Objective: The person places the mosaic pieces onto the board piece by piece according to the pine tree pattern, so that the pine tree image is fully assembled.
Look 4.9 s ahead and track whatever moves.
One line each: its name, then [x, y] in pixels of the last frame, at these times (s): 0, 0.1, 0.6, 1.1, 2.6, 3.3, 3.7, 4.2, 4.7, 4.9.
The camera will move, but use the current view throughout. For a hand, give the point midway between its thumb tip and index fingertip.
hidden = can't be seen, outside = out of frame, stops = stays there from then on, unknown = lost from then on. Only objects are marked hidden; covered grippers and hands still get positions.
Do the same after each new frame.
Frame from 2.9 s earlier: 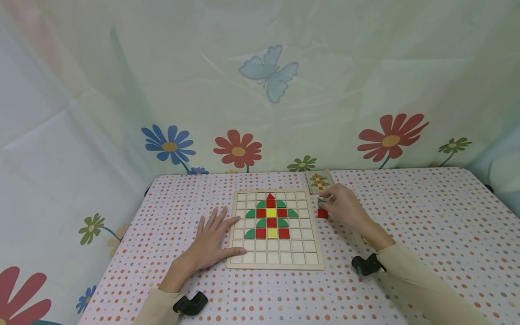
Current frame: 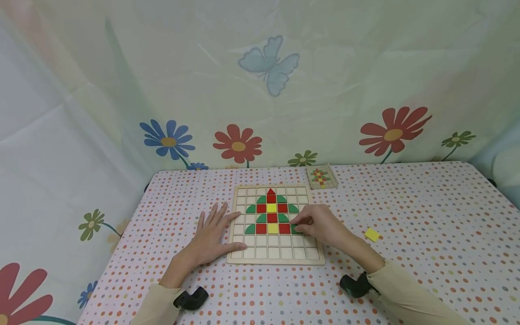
red square mosaic piece: [324, 212] [324, 212] [324, 212] [324, 212] [310, 216] [273, 241] stops
right hand: [304, 228] [304, 228] [304, 228] [326, 204] [316, 219] [283, 238] [282, 239] [283, 239] [290, 243] [316, 236]

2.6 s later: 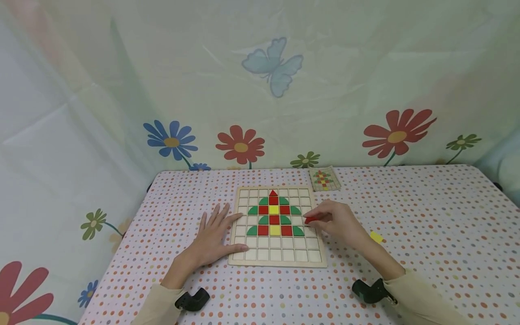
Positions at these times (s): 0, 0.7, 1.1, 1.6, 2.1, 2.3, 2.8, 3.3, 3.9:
red square mosaic piece: [313, 218] [275, 242] stops
yellow square mosaic piece: [376, 237] [376, 237] [376, 237] [376, 237] [376, 237] [376, 237] [376, 237] [376, 234] [293, 236]
right hand: [319, 222] [285, 240] [285, 241] [285, 241] [292, 245] [319, 238] [380, 237] [382, 234] [302, 234]

